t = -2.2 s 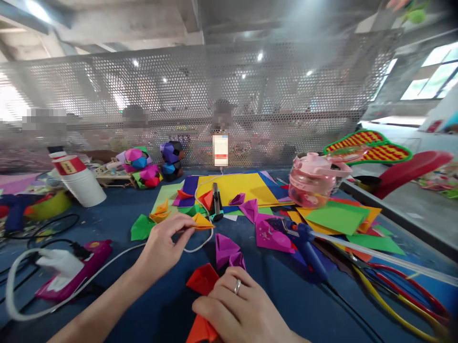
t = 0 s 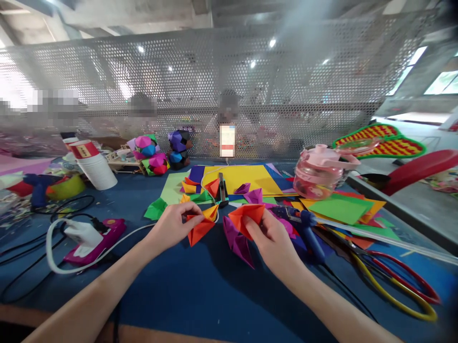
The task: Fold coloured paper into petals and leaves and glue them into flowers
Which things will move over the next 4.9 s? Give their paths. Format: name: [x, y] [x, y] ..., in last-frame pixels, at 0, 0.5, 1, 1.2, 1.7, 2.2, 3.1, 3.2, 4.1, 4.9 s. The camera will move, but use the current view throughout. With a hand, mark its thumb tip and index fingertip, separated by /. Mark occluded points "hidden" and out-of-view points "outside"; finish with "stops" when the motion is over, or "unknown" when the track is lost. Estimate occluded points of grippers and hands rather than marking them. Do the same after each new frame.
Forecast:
red folded paper petal: [245, 218] [242, 221] [247, 208] [247, 215] [243, 235] [242, 231] [242, 230] [242, 230] [242, 230] [248, 223]
red folded paper petal: [199, 230] [199, 230] [216, 246] stops
orange folded paper petal: [185, 198] [185, 198] [185, 198] [185, 198] [185, 198] [185, 198] [185, 198] [185, 198] [173, 192] hidden
left hand: [202, 216]/[202, 220] [203, 214]/[202, 219] [205, 213]/[204, 216] [198, 207]/[199, 209] [204, 216]/[209, 217] [203, 218]/[211, 220] [204, 215]/[214, 215] [205, 218]/[216, 216] [176, 201]/[177, 207] [193, 214]/[190, 219]
right hand: [244, 217]/[240, 216] [241, 220]/[238, 221] [243, 217]/[246, 201] [246, 217]/[245, 202] [241, 224]/[237, 211] [238, 229]/[237, 214] [242, 222]/[240, 209] [241, 224]/[240, 209] [240, 227]/[240, 210] [255, 220]/[248, 203]

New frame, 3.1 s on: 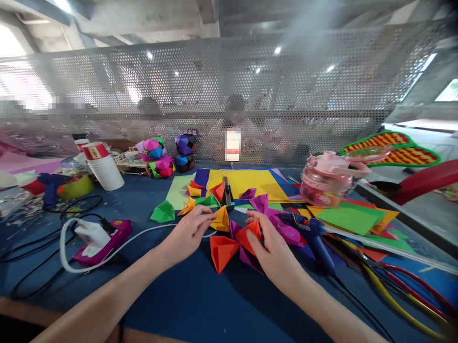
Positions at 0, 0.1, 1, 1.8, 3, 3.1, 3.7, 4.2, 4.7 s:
red folded paper petal: [249, 236] [249, 236] [249, 236] [255, 229] [245, 236] [245, 237] [244, 237] [246, 236] [243, 242]
red folded paper petal: [223, 252] [223, 252] [223, 252] [223, 252] [211, 233] [211, 233] [210, 236] [217, 268] [217, 268]
orange folded paper petal: [188, 206] [188, 206] [183, 195] hidden [167, 216] stops
left hand: [211, 220]/[221, 220] [212, 222]/[223, 221] [183, 204]/[184, 210] [200, 218]/[196, 223] [204, 224]/[204, 228] [204, 223]/[203, 227] [200, 221]/[204, 223] [209, 231]/[212, 235] [202, 203]/[208, 196]
right hand: [250, 228]/[247, 214] [249, 230]/[247, 215] [247, 233]/[247, 215] [263, 226]/[255, 208] [254, 231]/[250, 213] [254, 231]/[251, 214] [254, 231]/[249, 214] [254, 227]/[250, 213] [251, 233]/[247, 217]

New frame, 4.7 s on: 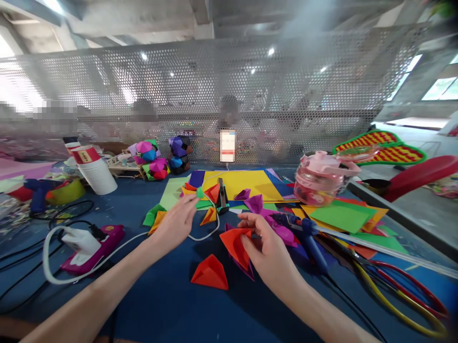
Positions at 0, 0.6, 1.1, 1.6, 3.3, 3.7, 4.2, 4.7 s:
red folded paper petal: [235, 245] [236, 247] [233, 249] [233, 251] [234, 248] [234, 249] [237, 246] [241, 234]
red folded paper petal: [213, 193] [217, 191] hidden hidden [227, 191] stops
green folded paper triangle: [203, 200] [203, 200] [203, 200] [203, 200] hidden [202, 184] [216, 209] [216, 209]
left hand: [195, 206]/[202, 199] [224, 205]/[218, 202] [246, 200]/[240, 194] [246, 193]/[244, 187] unknown
right hand: [244, 235]/[239, 219] [244, 240]/[235, 222] [244, 245]/[232, 230] [245, 249]/[231, 234] [243, 242]/[232, 230] [243, 242]/[232, 230] [245, 239]/[235, 227] [246, 230]/[242, 217]

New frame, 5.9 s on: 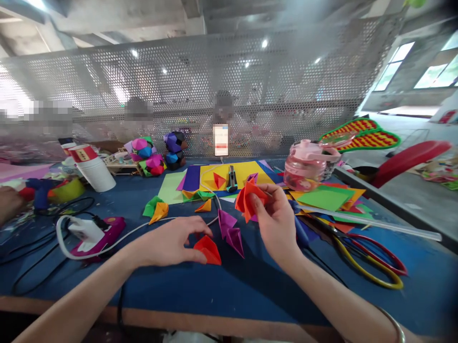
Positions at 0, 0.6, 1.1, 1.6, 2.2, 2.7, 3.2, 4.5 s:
red folded paper petal: [253, 200] [235, 223] [223, 243] [226, 241] [197, 327] [192, 316] [189, 316] [187, 319]
red folded paper petal: [208, 251] hidden hidden [187, 223] [180, 238] stops
red folded paper petal: [219, 180] [222, 177] [214, 168] [197, 215] [199, 239] [200, 236] stops
red folded paper petal: [242, 202] [226, 229] [216, 253] [220, 252] hidden hidden hidden hidden
nested purple paper petals: [231, 233] [231, 233] [231, 233] [231, 233] [231, 233] [236, 236] [238, 244] [238, 244]
left hand: [207, 252]/[211, 238] [216, 172]/[216, 174] [209, 165]/[209, 164] [194, 207]/[197, 211] [216, 213]/[219, 209] [242, 234]/[238, 222] [208, 188]/[210, 189] [192, 199]/[187, 198]
right hand: [251, 193]/[257, 189] [238, 214]/[239, 207] [229, 236]/[225, 226] [236, 235]/[231, 223] outside/[190, 324] [207, 324]/[191, 319] [204, 328]/[190, 318] [203, 328]/[194, 315]

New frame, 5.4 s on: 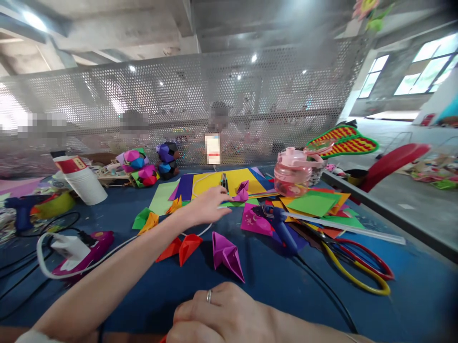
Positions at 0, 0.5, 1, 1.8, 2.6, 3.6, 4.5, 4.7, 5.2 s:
red folded paper petal: [164, 339] hidden hidden outside hidden hidden hidden hidden [154, 247]
red folded paper petal: hidden hidden hidden hidden outside outside [173, 328] [173, 331] [205, 218]
orange folded paper petal: [175, 206] hidden hidden hidden [173, 201] [176, 192] hidden hidden [169, 194]
green folded paper triangle: hidden hidden hidden [198, 204] [191, 197] [191, 197] [176, 183] [186, 193] [182, 215]
purple folded paper petal: [243, 189] [245, 185] [247, 181] [228, 216] stops
left hand: [231, 209]/[233, 203] [242, 181]/[245, 182] [246, 187]/[247, 188] [198, 209]/[200, 203] [180, 206]/[179, 195] [177, 211]/[181, 214] [166, 188]/[169, 189] [178, 196]/[179, 197] [187, 261]/[196, 227]

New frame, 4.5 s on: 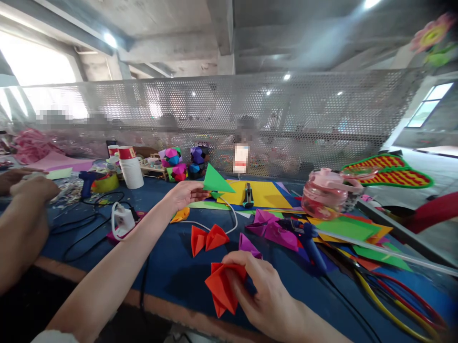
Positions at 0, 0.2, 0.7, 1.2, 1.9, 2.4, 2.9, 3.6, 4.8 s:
red folded paper petal: [224, 287] [222, 287] [248, 215] [229, 196] stops
red folded paper petal: [198, 240] [198, 240] [199, 247] [202, 232] [207, 214] [205, 219] stops
red folded paper petal: [216, 237] [216, 237] [217, 236] [215, 235] [216, 202] hidden hidden hidden [219, 204]
red folded paper petal: [218, 298] [217, 302] [241, 217] hidden hidden hidden hidden hidden hidden
green folded paper triangle: [215, 182] [225, 192] [228, 208] [228, 208] [234, 195] [225, 210] [212, 200] [207, 213] [223, 234]
nested purple paper petals: [248, 247] [248, 247] [248, 247] [248, 247] [248, 247] [250, 257] [240, 236] [239, 209] [243, 221]
left hand: [203, 185]/[206, 186] [214, 194]/[214, 195] [220, 252]/[226, 225] [209, 236]/[210, 232] [213, 194]/[210, 192] [230, 199]/[225, 204] [215, 193]/[213, 198] [221, 208]/[216, 214] [239, 236]/[236, 212]
right hand: [234, 275]/[224, 267] [232, 276]/[223, 268] [250, 209]/[247, 204] [233, 194]/[236, 187] [240, 206]/[242, 198] [240, 247]/[246, 213] [236, 243]/[233, 219] [235, 216]/[233, 201] [237, 251]/[230, 225]

